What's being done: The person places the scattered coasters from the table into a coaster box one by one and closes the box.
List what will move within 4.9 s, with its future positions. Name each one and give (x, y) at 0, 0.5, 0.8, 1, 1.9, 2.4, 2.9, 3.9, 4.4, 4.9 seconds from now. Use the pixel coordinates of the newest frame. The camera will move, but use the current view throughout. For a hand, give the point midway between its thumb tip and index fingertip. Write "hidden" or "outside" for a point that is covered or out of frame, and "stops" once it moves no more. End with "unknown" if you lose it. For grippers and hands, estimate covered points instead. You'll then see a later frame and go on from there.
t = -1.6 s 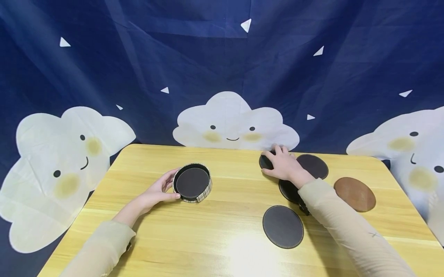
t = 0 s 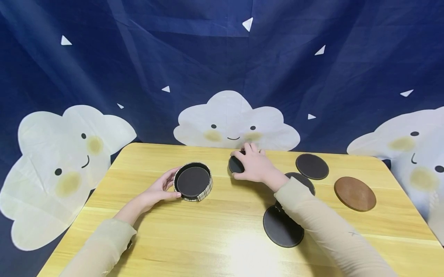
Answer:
black round coaster: (242, 162) (225, 164) (215, 166) (209, 168) (190, 181) stops
right hand: (231, 165) (214, 167) (203, 169) (198, 171) (180, 183) (179, 185) (179, 185) (199, 188) (227, 197) (252, 209)

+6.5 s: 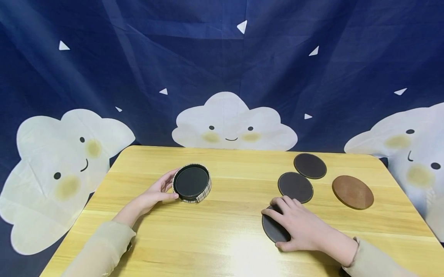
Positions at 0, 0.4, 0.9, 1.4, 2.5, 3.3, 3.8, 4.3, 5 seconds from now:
dark brown round coaster: (281, 225) (279, 221) (267, 209) (255, 195) (220, 179) (198, 176) (191, 179) stops
right hand: (269, 229) (266, 225) (257, 212) (243, 199) (209, 184) (187, 181) (181, 182) (180, 184) (180, 186)

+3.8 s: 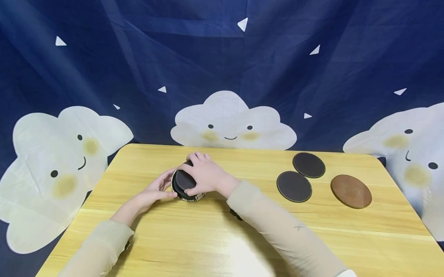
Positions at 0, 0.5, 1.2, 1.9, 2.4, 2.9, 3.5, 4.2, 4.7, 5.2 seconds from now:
right hand: (180, 181) (179, 183) (178, 185) (186, 184) (205, 180) (229, 179) (252, 182) (274, 184) (281, 186) (281, 187)

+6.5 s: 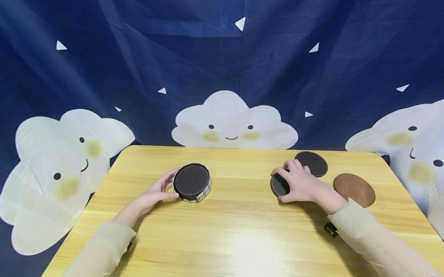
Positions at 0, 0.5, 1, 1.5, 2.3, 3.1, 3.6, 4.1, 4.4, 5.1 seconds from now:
dark brown round coaster: (287, 184) (270, 177) (251, 171) (230, 170) (204, 177) (188, 180) stops
right hand: (275, 187) (260, 181) (242, 175) (221, 174) (194, 183) (180, 184) stops

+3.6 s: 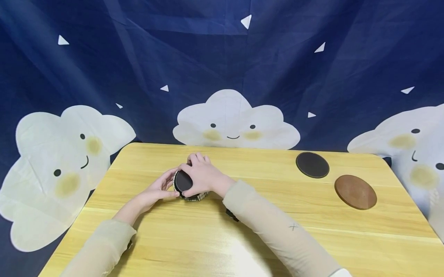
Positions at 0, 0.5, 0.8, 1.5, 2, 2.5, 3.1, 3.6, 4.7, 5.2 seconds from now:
right hand: (179, 183) (179, 183) (179, 183) (181, 181) (193, 173) (214, 164) (243, 161) (264, 160) (297, 161) (299, 161)

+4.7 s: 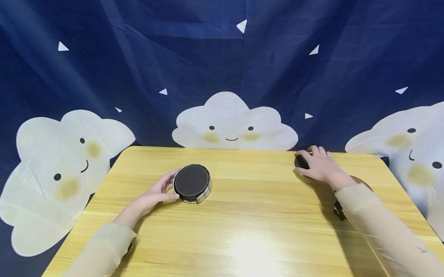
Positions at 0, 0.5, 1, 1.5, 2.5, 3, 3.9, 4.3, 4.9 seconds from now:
dark brown round coaster: (310, 165) (309, 164) (307, 164) (287, 164) (239, 166) (218, 175) (190, 181) stops
right hand: (295, 162) (298, 162) (294, 162) (276, 163) (228, 170) (205, 179) (180, 185) stops

